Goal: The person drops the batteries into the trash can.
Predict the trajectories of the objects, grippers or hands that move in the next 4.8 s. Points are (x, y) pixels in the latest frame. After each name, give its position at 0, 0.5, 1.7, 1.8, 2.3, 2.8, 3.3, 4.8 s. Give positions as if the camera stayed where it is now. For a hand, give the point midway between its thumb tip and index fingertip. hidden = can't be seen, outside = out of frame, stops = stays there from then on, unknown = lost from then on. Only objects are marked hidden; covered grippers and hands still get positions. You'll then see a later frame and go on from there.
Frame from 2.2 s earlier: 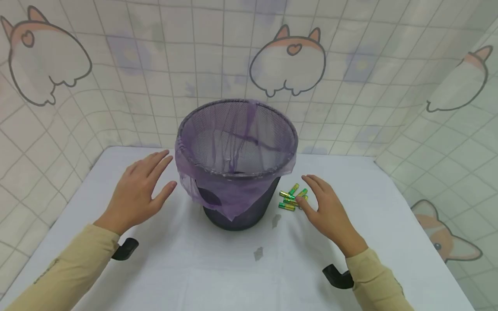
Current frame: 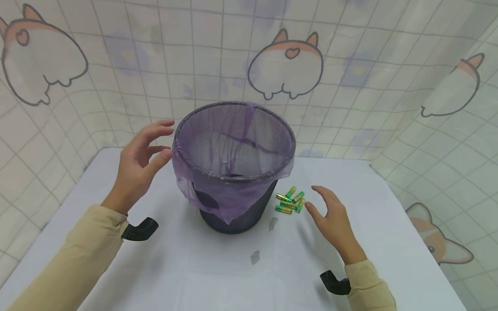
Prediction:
left hand: (174, 143) (181, 142) (189, 145) stops
right hand: (306, 193) (303, 196) (300, 202) stops

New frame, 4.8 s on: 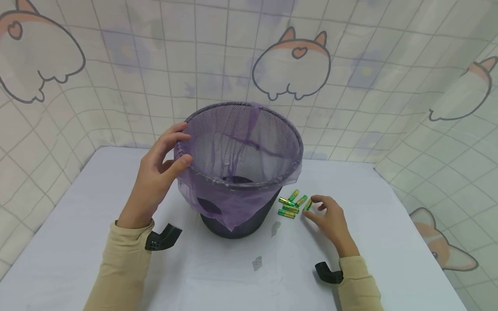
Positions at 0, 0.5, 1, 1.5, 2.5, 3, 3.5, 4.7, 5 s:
green and gold battery: (308, 206) (305, 203) (305, 198) (306, 195) (311, 187) (312, 184) (314, 181) (313, 171) (312, 169)
right hand: (304, 203) (302, 201) (304, 196) (305, 193) (309, 187) (310, 184) (312, 181) (310, 173) (310, 171)

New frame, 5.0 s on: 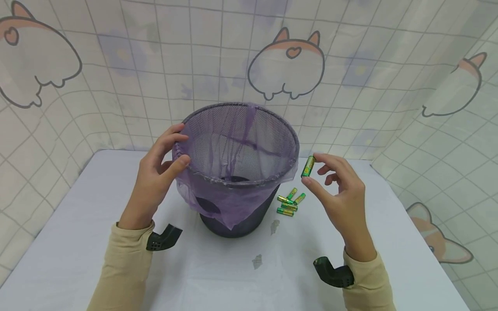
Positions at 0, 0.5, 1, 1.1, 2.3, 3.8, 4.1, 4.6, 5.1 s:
green and gold battery: (308, 166) (304, 162) (298, 158) (298, 158) (288, 151) hidden hidden hidden hidden
right hand: (306, 168) (302, 165) (297, 160) (296, 159) (287, 152) (283, 151) (286, 152) (293, 155) (303, 159)

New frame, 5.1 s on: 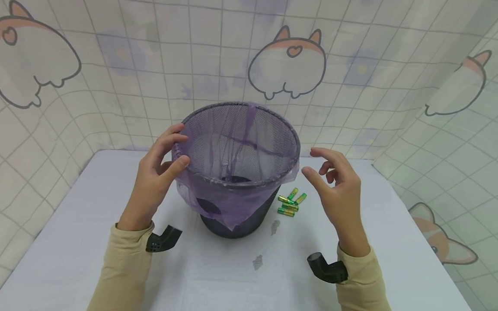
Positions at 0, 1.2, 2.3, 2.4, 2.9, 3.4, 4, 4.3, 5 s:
right hand: (304, 159) (311, 169) (315, 179) (314, 179) (314, 181) (310, 184) (306, 187) (304, 190) (300, 193)

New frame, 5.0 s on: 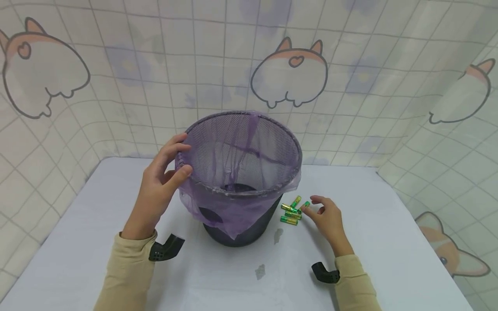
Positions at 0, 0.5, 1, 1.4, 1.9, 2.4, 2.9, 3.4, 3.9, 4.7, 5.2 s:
green and gold battery: (304, 206) (305, 206) (304, 206) (304, 206) (304, 206) (305, 206) (305, 205) (305, 205) (308, 199) (318, 185) (322, 181)
right hand: (304, 201) (302, 203) (301, 203) (301, 203) (301, 203) (303, 203) (303, 203) (303, 203) (305, 197) (316, 184) (320, 181)

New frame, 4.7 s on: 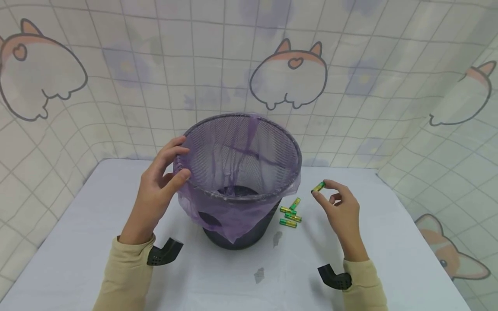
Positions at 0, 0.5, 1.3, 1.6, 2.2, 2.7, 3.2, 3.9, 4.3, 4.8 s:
green and gold battery: (318, 187) (322, 184) (324, 183) (322, 179) (318, 175) (317, 174) (313, 170) (305, 166) (302, 165) (297, 164)
right hand: (316, 186) (320, 183) (321, 182) (319, 179) (316, 175) (316, 174) (312, 171) (305, 168) (302, 166) (298, 165)

